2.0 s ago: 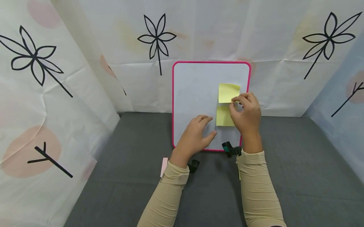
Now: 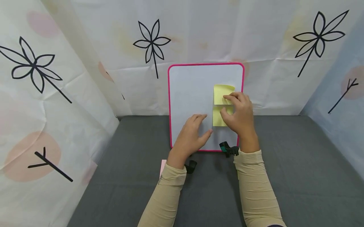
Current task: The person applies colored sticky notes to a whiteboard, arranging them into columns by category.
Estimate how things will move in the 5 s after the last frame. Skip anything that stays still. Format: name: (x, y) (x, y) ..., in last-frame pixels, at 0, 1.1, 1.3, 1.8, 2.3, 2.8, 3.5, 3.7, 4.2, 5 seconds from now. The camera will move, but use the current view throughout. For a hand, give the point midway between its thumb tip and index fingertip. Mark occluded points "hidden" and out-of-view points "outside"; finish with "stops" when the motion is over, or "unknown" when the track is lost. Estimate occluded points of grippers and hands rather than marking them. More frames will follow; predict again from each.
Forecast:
left hand: (209, 124) (216, 105) (216, 104) (218, 101) (218, 101) unknown
right hand: (225, 103) (224, 103) (223, 108) (223, 111) (221, 111) (221, 112) (229, 111) (233, 111) (233, 109) (225, 109)

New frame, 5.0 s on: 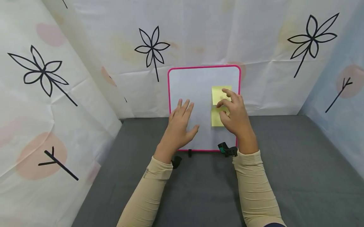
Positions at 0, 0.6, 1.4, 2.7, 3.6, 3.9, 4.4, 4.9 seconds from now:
left hand: (195, 115) (168, 131) (157, 142) (158, 160) (159, 166) (159, 167) stops
right hand: (222, 109) (204, 114) (173, 136) (167, 155) (164, 165) (164, 167) stops

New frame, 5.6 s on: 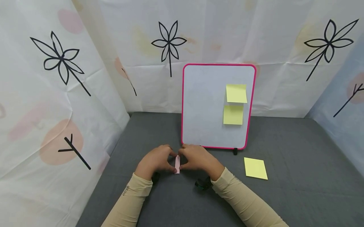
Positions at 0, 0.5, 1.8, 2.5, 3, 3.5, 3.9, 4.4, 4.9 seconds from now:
narrow pink sticky note pad: (177, 165) (179, 166) (183, 168) (189, 170) stops
left hand: (175, 165) (177, 166) (182, 169) (188, 171) (189, 172) (189, 171) (189, 171) (188, 169) (189, 167)
right hand: (178, 165) (180, 166) (184, 168) (191, 170) stops

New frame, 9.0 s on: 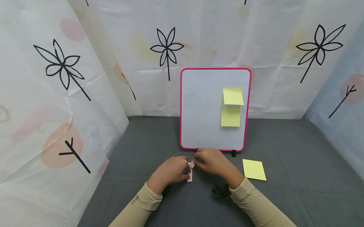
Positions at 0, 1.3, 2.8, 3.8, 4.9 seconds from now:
single pink sticky note strip: (192, 165) (193, 163) (193, 162) (194, 160) (197, 152)
right hand: (195, 164) (196, 162) (197, 161) (199, 158) (202, 155)

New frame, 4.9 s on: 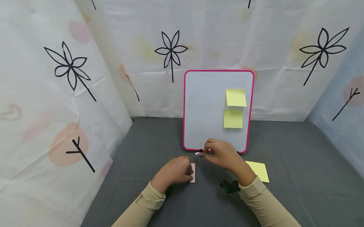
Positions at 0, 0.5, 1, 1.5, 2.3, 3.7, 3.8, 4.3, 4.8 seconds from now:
single pink sticky note strip: (200, 153) (200, 140) (205, 119) (207, 116) (205, 118) (205, 121) (205, 121) (205, 123) (206, 125)
right hand: (205, 156) (207, 143) (212, 124) (213, 120) (212, 121) (209, 126) (209, 126) (208, 129) (208, 133)

